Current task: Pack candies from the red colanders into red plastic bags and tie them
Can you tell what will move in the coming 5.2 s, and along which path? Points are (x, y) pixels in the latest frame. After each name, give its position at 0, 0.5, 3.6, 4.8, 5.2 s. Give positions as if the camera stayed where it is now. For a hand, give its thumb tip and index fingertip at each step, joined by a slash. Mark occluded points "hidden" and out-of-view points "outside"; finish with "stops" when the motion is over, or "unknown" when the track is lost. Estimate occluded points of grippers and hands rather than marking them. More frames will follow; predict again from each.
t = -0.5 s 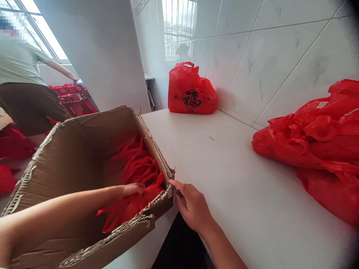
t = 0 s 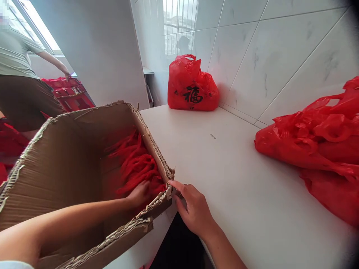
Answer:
small tied red plastic bag: hidden (141, 201) (136, 174) hidden hidden
right hand: (178, 197)/(170, 182) (177, 197)/(169, 182) (166, 209)/(158, 193) (346, 220)/(326, 201) outside

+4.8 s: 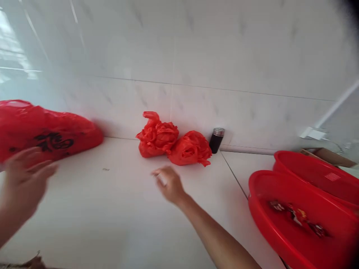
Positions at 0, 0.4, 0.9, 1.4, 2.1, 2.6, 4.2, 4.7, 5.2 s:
thin red plastic bag: hidden (200, 163) (236, 167) (231, 189) (208, 204) (187, 226) hidden hidden (210, 241)
red plastic colander: (306, 223) (306, 223) (306, 223) (306, 223) (306, 223) (306, 223) (264, 196) (263, 179) (263, 179)
handful of wrapped candies: (296, 215) (296, 215) (296, 215) (296, 215) (296, 215) (296, 215) (296, 215) (268, 214) (259, 192)
left hand: (61, 160)/(55, 148) (193, 164)/(192, 146) (188, 154)/(192, 146) (205, 181)/(206, 168) (167, 205)/(169, 195) (176, 205)/(172, 201) unknown
right hand: (156, 179)/(151, 176) (204, 170)/(201, 171) (256, 192)/(254, 187) (244, 191)/(239, 189) (251, 185)/(253, 181) (217, 225)/(205, 209) (231, 172)/(230, 156) (274, 226)/(253, 196) (260, 202)/(254, 182)

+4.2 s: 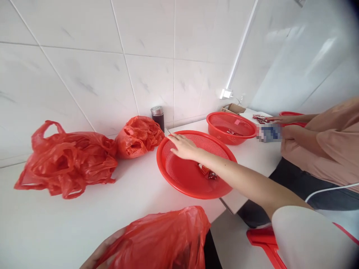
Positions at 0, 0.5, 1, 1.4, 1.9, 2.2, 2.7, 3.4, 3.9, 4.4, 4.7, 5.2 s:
thin red plastic bag: hidden hidden (160, 234) (158, 230) (157, 220) (156, 220) (141, 212) (141, 211) (144, 209) (144, 209) (142, 206) (114, 226)
red plastic colander: (195, 164) (191, 150) stops
handful of wrapped candies: (206, 172) (206, 170) (200, 156) (194, 155) (190, 149) (154, 209) (148, 201) (148, 201) (148, 201) (148, 201) (148, 201) (131, 204)
small dark red wrapped candy: hidden hidden hidden hidden hidden (192, 162) (192, 162) (192, 162) (198, 156) (201, 152) (172, 154) hidden
right hand: (171, 152)/(167, 137) (209, 180)/(195, 163) (200, 165)/(195, 149) (197, 165)/(190, 153) (188, 153)/(182, 145) (160, 212)/(144, 209) (161, 213)/(146, 208) (157, 177)/(153, 168) unknown

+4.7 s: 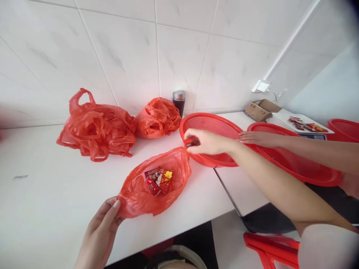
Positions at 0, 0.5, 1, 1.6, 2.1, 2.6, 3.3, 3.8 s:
thin red plastic bag: (154, 184) (130, 194) (132, 175) (151, 203) (143, 186) (118, 204) (138, 211) (144, 186)
handful of wrapped candies: (159, 181) (144, 179) (152, 182) (162, 185) hidden hidden hidden hidden
left hand: (119, 200)/(123, 201) (61, 186)/(66, 188) (74, 182)/(71, 185) (112, 223)/(117, 209) (83, 207)/(91, 199) outside/(11, 153) (135, 151)/(133, 173) (121, 174)/(134, 172)
right hand: (189, 153)/(186, 146) (181, 163)/(186, 160) (154, 124)/(146, 108) (168, 168)/(160, 141) (187, 161)/(174, 157) (182, 123)/(179, 113) (148, 158)/(144, 154) (138, 154)/(128, 152)

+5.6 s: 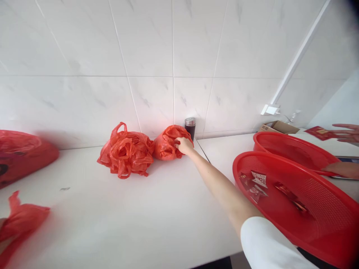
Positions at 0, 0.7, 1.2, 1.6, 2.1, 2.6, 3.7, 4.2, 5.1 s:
thin red plastic bag: (175, 142) (185, 184) (174, 162) (163, 170) (159, 184) (153, 182) (171, 210) (154, 221) (151, 229)
red plastic colander: (294, 203) (294, 203) (300, 208) (253, 172) (214, 154) (237, 150) (224, 152) stops
white and red candy packet: (259, 179) (259, 179) (264, 184) (232, 161) (182, 187) stops
red candy with gold lettering: (283, 190) (283, 190) (292, 198) (261, 152) (190, 198) stops
dark candy with red ends: (299, 205) (299, 205) (311, 216) (278, 167) (203, 206) stops
red patterned candy packet: (254, 191) (256, 193) (256, 194) (231, 182) (206, 171) (201, 178) stops
right hand: (176, 142)/(176, 139) (235, 197)/(235, 184) (345, 234)/outside (304, 197)/(306, 182) (254, 176)/(252, 156) (261, 165)/(270, 160) (182, 196)/(179, 191) (185, 214)/(178, 208) (184, 225)/(170, 206)

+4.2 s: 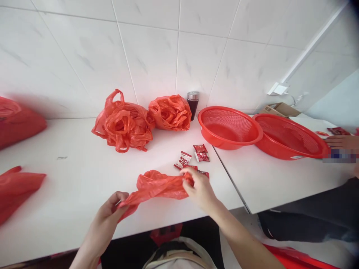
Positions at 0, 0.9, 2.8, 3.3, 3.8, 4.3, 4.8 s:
thin red plastic bag: (157, 187) (155, 192) hidden (175, 223) (171, 208) (168, 195) (171, 195)
white and red candy packet: (183, 160) (183, 160) (180, 163) (170, 168) (151, 174) (161, 167) (153, 171)
red candy with gold lettering: (191, 168) (191, 168) (186, 174) (178, 183) (160, 205) (166, 186) (166, 186)
left hand: (131, 204)/(124, 206) (131, 204)/(133, 196) unknown
right hand: (187, 182)/(180, 177) (186, 190)/(173, 174) (181, 168)/(177, 157) (168, 180)/(164, 162) (145, 188)/(146, 171) (160, 176)/(160, 163) (161, 168)/(159, 170)

